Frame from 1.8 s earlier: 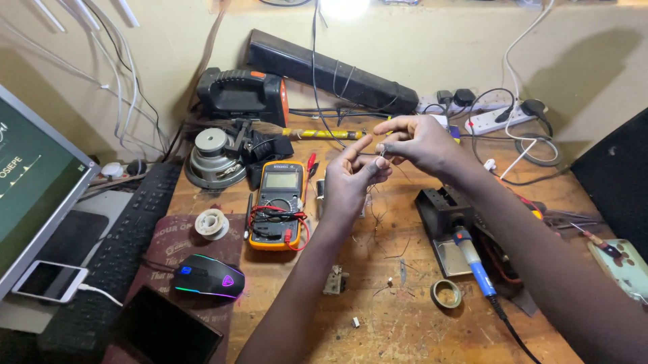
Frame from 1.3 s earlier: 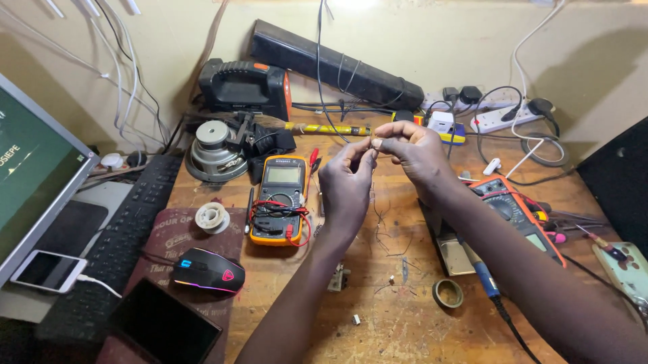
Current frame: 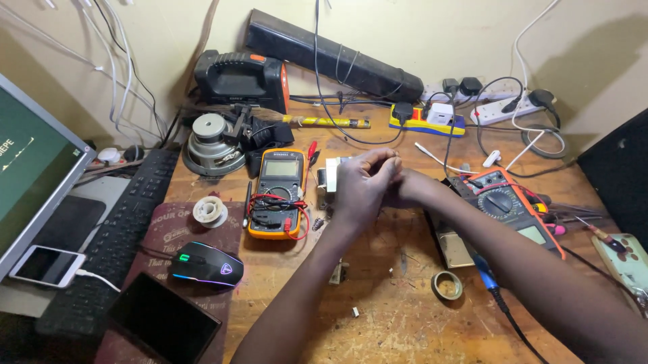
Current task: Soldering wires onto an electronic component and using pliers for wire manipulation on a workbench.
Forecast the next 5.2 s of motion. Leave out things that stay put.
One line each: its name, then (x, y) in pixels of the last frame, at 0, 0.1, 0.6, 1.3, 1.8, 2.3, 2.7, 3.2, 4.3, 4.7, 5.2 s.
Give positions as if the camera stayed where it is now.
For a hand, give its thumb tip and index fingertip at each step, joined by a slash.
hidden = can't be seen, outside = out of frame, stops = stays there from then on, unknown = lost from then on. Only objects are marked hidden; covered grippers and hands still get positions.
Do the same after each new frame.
bunch of thin wire pieces: (395, 158) (401, 159) (401, 159) (355, 141) (380, 151) (382, 151) (379, 144) (389, 138) (392, 167) (400, 168) (400, 168)
left hand: (396, 158)/(400, 160) (402, 162)/(406, 163) (407, 161)/(410, 162) (352, 129)/(355, 129) (372, 140)/(376, 133) (376, 139)/(377, 132) (380, 140)/(382, 132) (387, 140)/(388, 125) (354, 165)/(357, 151) (392, 227)/(387, 219) (383, 224)/(371, 219)
right hand: (384, 199)/(385, 194) (379, 206)/(385, 200) (383, 194)/(388, 201) (386, 174)/(403, 171) (394, 141)/(385, 131) (392, 156)/(386, 146) (383, 142)/(364, 143) (394, 136)/(403, 144) (407, 158)/(410, 162) (417, 161)/(416, 149) (423, 175)/(418, 162)

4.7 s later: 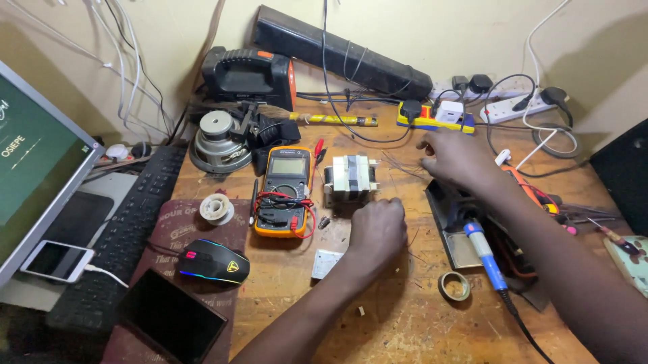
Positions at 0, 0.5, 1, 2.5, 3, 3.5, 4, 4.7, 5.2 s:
thin copper wire piece: (413, 239) (413, 239) (400, 222) (405, 200) (400, 206) (404, 211) (420, 202) (419, 205) (408, 207)
left hand: (399, 226)/(394, 218) (389, 223)/(377, 217) (386, 219)/(386, 216) (396, 209)/(396, 203) (396, 209)/(393, 201) (395, 213)/(397, 215) (383, 223)/(378, 222) (390, 220)/(385, 222) (374, 218)/(390, 200)
right hand: (425, 160)/(424, 148) (432, 174)/(427, 160) (415, 241)/(414, 234) (413, 218)/(414, 204) (411, 205)/(409, 203) (414, 208)/(411, 211) (459, 202)/(455, 197) (455, 202)/(451, 196) (425, 209)/(422, 204)

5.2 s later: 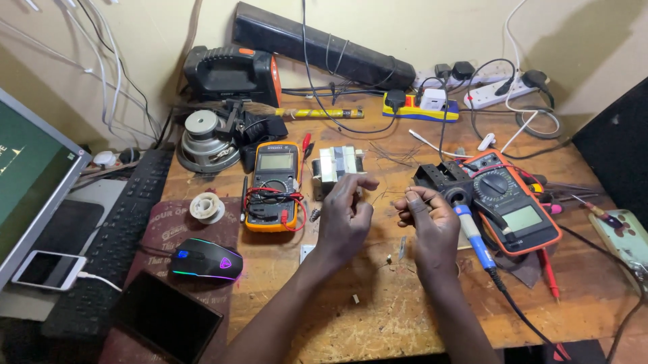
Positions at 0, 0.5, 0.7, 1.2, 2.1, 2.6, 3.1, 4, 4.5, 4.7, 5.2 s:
thin copper wire piece: (394, 194) (394, 196) (395, 198) (388, 213) (386, 210) (382, 211) (383, 211) (384, 216) (387, 224) (386, 223) (374, 231)
left hand: (361, 206)/(375, 187) (391, 200)/(391, 196) (397, 201)/(397, 195) (391, 198)/(390, 193) (390, 194)/(384, 176) (386, 194)/(370, 165) (385, 193)/(371, 167) (391, 200)/(386, 165) (397, 207)/(397, 163) (390, 206)/(382, 157) (381, 218)/(369, 159)
right hand: (411, 194)/(408, 190) (401, 195)/(399, 191) (400, 196)/(398, 192) (393, 201)/(394, 197) (389, 200)/(393, 197) (385, 204)/(387, 197) (387, 204)/(386, 198) (391, 212)/(385, 215) (395, 216)/(389, 211) (393, 220)/(388, 215) (390, 218)/(386, 217)

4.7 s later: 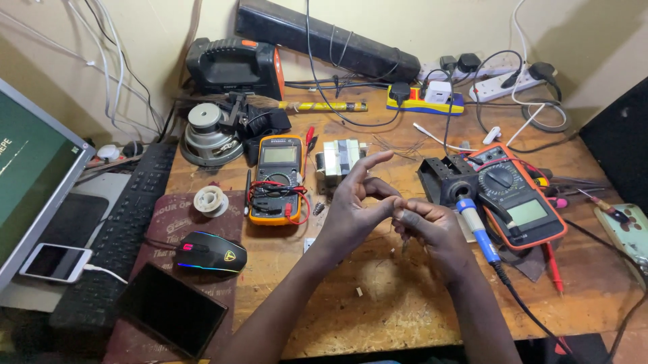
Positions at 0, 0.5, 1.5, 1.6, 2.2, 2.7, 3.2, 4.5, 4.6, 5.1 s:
blue soldering iron: (474, 221) (474, 221) (474, 221) (474, 221) (496, 217) (532, 244) (533, 226) (393, 196) (402, 192) (451, 186)
small silver circuit module: (310, 245) (310, 245) (317, 260) (318, 260) (344, 241) (355, 220) stops
thin copper wire piece: (394, 215) (382, 224) (368, 247) (368, 247) (368, 247) (368, 247) (385, 243) (371, 237) (372, 236) (396, 232)
left hand: (397, 199)/(390, 150) (388, 211)/(376, 153) (315, 244)/(311, 244) (314, 256)/(309, 259) (340, 252)/(339, 254) (352, 226)/(349, 233) (370, 241)/(373, 242) (357, 227)/(354, 227) (361, 228)/(358, 228) (386, 232)/(384, 237)
right hand: (400, 214)/(394, 209) (397, 212)/(392, 210) (379, 238)/(375, 220) (423, 244)/(414, 228) (504, 220)/(502, 208) (558, 250)/(548, 240) (519, 242)/(530, 241) (389, 236)/(384, 215) (389, 233)/(395, 212) (408, 229)/(439, 210)

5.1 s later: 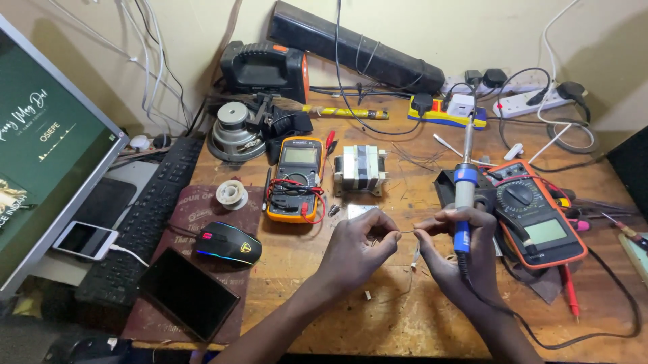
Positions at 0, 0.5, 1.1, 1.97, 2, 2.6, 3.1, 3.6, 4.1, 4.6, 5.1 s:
blue soldering iron: (465, 194) (466, 200) (455, 203) (425, 141) (424, 139) (455, 138) (465, 169) (459, 165) (458, 161) (464, 151) (452, 164)
thin copper wire piece: (407, 233) (407, 234) (407, 241) (353, 213) (351, 211) (367, 189) (410, 183) (409, 181) (409, 184) (407, 186) (397, 201)
left hand: (397, 235)/(395, 240) (397, 237)/(395, 244) (397, 244)/(396, 249) (362, 213)/(362, 213) (361, 213)/(361, 212) (367, 191)/(371, 192) (405, 189)/(409, 191) (407, 188)/(410, 189) (406, 189)/(407, 188) (403, 192)/(404, 193) (398, 205)/(396, 204)
right hand: (419, 234)/(451, 217) (419, 239)/(461, 221) (421, 249)/(459, 224) (405, 175)/(412, 149) (402, 173)/(408, 147) (411, 164)/(442, 151) (420, 183)/(466, 183) (419, 181)/(463, 181) (413, 184)/(461, 177) (417, 184)/(467, 167) (412, 193)/(460, 181)

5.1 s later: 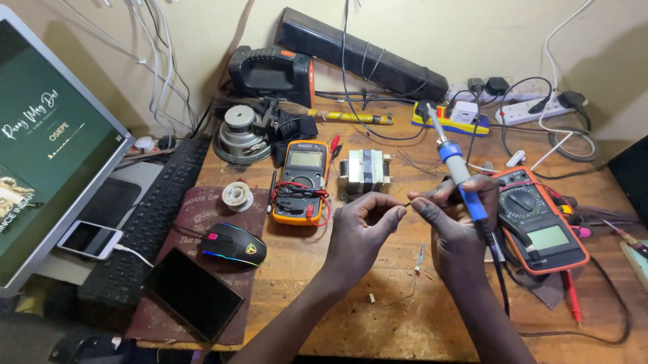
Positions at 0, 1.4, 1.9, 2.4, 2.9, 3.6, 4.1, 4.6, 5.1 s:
blue soldering iron: (459, 170) (421, 276) (410, 282) (411, 281) (410, 282) (408, 280) (409, 284) (421, 276) (415, 270)
thin copper wire piece: (407, 204) (370, 225) (366, 230) (366, 231) (366, 230) (365, 229) (365, 229) (368, 225) (362, 230)
left hand: (405, 209)/(403, 208) (360, 235)/(357, 240) (363, 236)/(358, 239) (362, 238)/(358, 241) (357, 235)/(358, 238) (361, 237)/(358, 240) (361, 236)/(359, 240) (363, 233)/(359, 241) (355, 233)/(355, 238)
right hand: (419, 198)/(466, 186) (428, 295)/(416, 282) (417, 302)/(404, 289) (418, 301)/(404, 286) (416, 302)/(404, 283) (417, 301)/(402, 285) (412, 303)/(402, 293) (429, 303)/(417, 283) (426, 294)/(409, 276)

